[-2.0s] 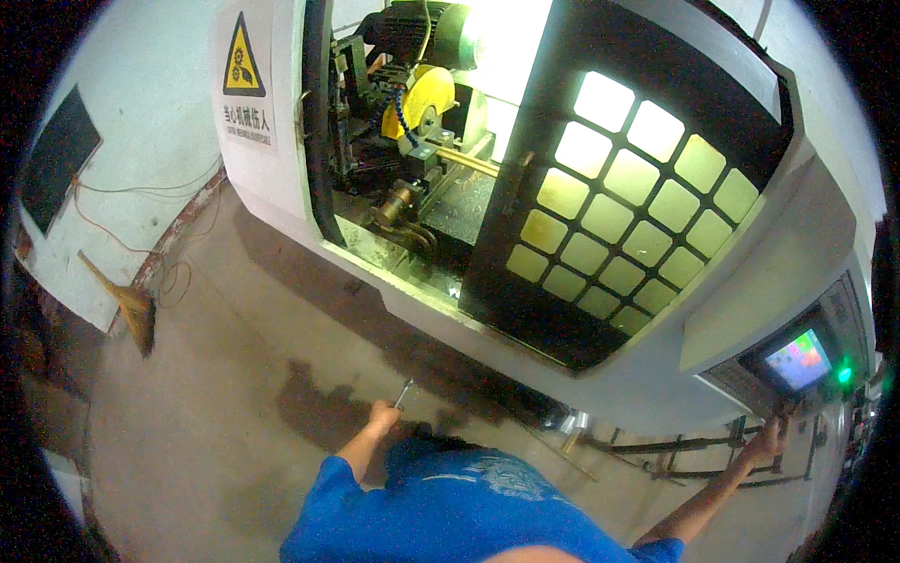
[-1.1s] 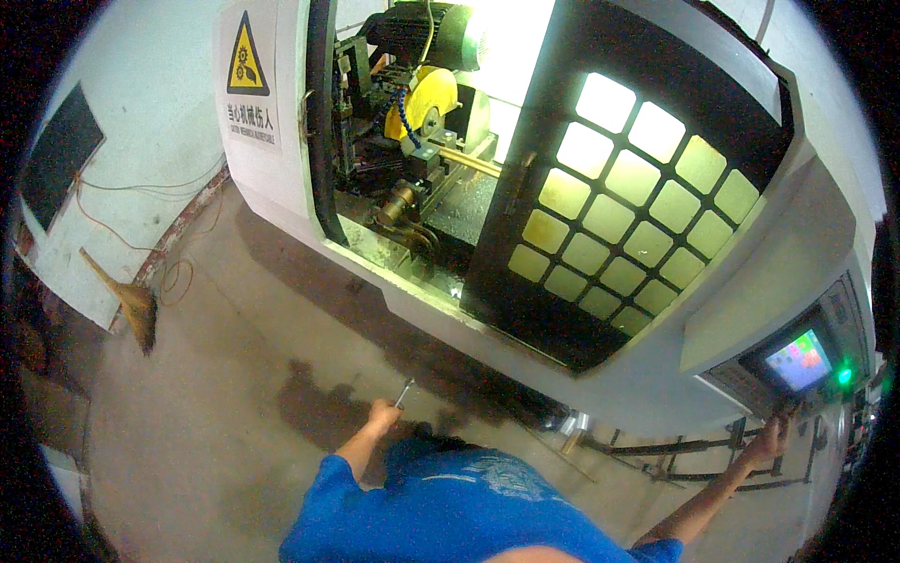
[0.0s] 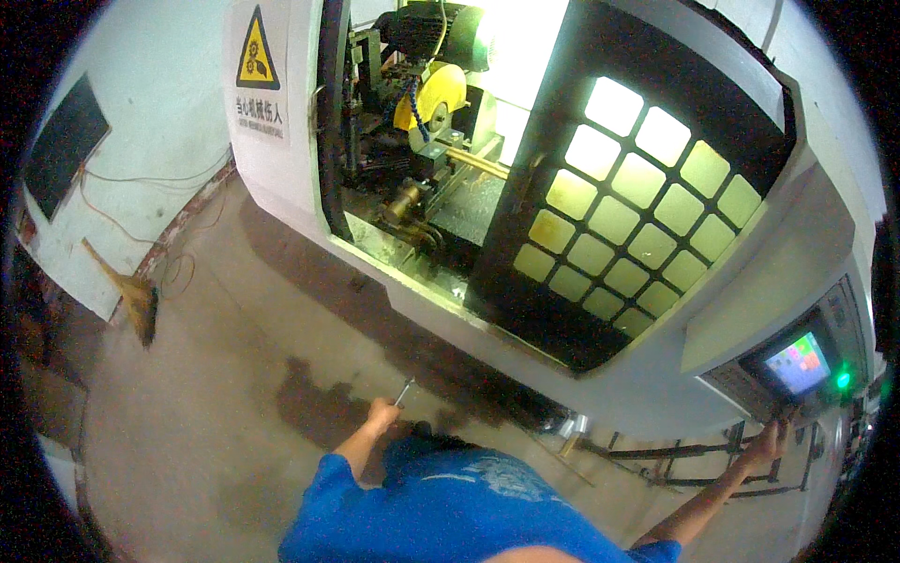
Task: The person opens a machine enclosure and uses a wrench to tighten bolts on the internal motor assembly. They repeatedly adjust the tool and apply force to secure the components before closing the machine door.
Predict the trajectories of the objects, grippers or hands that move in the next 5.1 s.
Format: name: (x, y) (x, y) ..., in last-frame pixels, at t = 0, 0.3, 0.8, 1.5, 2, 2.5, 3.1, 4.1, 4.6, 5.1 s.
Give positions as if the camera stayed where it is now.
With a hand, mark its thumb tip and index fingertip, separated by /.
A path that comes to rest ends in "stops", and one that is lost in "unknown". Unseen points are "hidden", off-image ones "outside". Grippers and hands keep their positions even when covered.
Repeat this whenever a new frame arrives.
small steel wrench: (402, 393) (401, 392) (389, 405) (312, 432) (261, 394) (219, 338) (185, 274) (244, 171) (261, 154) (272, 152)
left hand: (398, 409)/(401, 406) (398, 408)/(399, 405) (385, 423)/(385, 419) (318, 443)/(316, 440) (264, 402)/(264, 398) (220, 345)/(221, 346) (186, 274)/(187, 276) (240, 173)/(242, 174) (260, 155)/(261, 154) (262, 156)/(263, 157)
right hand: (775, 422)/(782, 414) (772, 427)/(777, 420) (767, 443)/(774, 435) (394, 404)/(390, 387) (297, 329)/(293, 318) (235, 270)/(233, 266) (204, 202)/(209, 199) (242, 134)/(250, 133) (246, 125)/(254, 125) (233, 106)/(240, 102)

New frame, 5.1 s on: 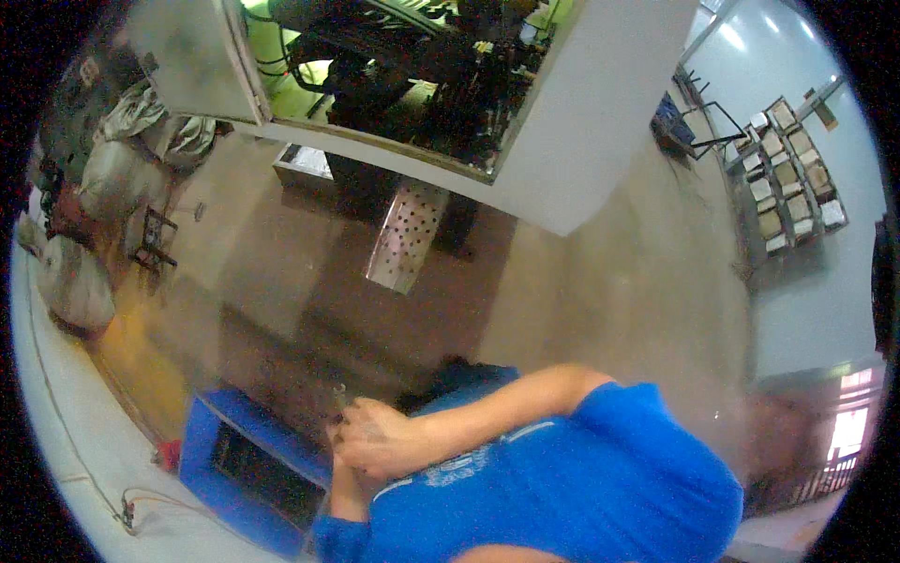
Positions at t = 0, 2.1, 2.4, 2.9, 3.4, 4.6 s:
small steel wrench: (340, 403) (469, 328) (535, 271) (563, 185) (567, 168) (607, 161)
left hand: (353, 421)/(353, 419) (467, 335)/(457, 334) (531, 277)/(525, 276) (561, 190)/(554, 189) (572, 173)/(569, 175) (611, 160)/(609, 166)
right hand: (359, 455)/(341, 435) (648, 300)/(644, 289) (640, 263)/(636, 260) (649, 260)/(651, 265) (632, 115)/(629, 115) (607, 88)/(601, 89)

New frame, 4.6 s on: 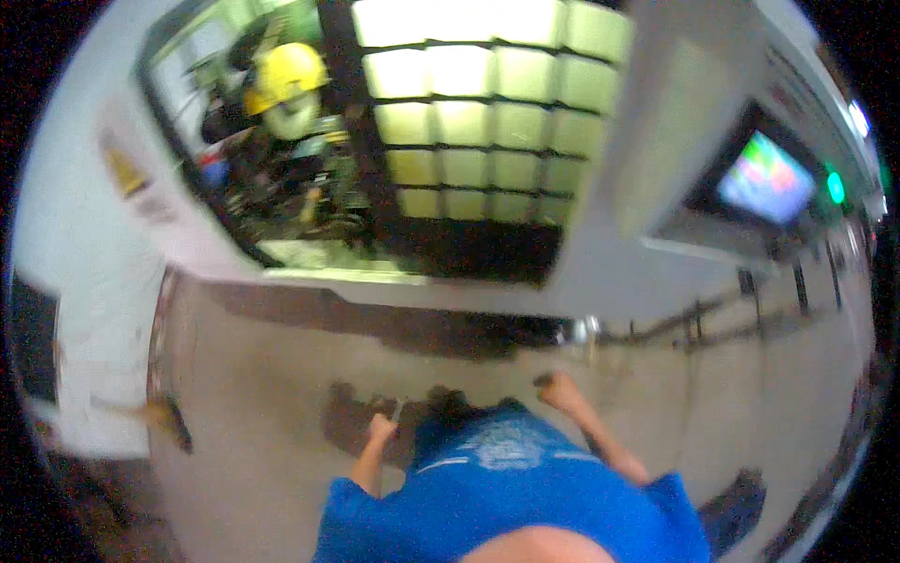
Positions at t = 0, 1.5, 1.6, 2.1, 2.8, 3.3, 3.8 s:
small steel wrench: (395, 414) (554, 361) (555, 348) (573, 325) hidden hidden hidden
left hand: (397, 420)/(389, 419) (379, 468)/(381, 466) (392, 450)/(392, 444) (379, 468)/(377, 461) (252, 273)/(253, 259) (286, 175)/(295, 156) (234, 194)/(238, 177)
right hand: (539, 392)/(536, 383) (568, 362)/(562, 359) (573, 349)/(563, 348) (582, 321)/(577, 317) (544, 415)/(540, 418) (534, 474)/(531, 478) (528, 498)/(526, 501)

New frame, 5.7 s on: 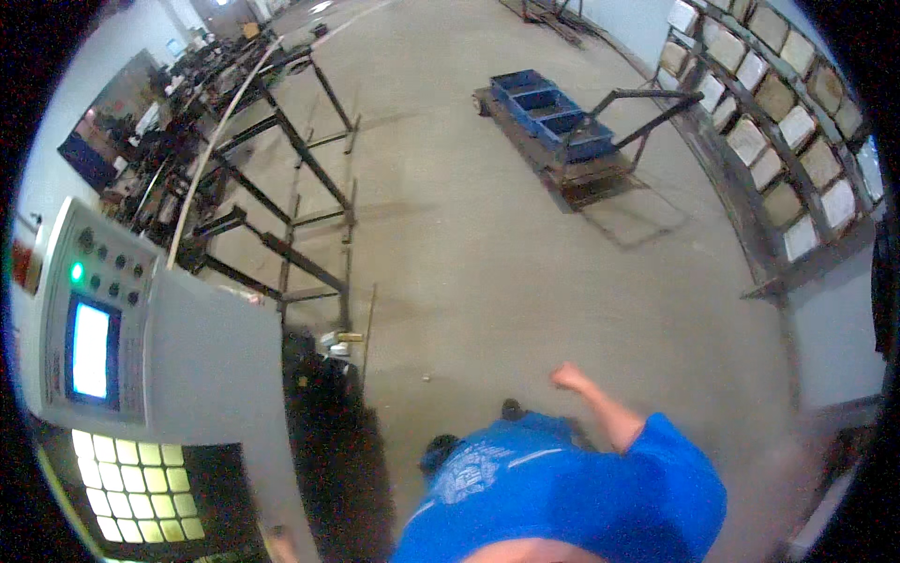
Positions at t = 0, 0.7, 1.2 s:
left hand: (284, 530)/(277, 531) (465, 238)/(462, 228) (606, 358)/(601, 360)
right hand: (551, 384)/(552, 382) (629, 161)/(624, 147) (668, 109)/(661, 101)

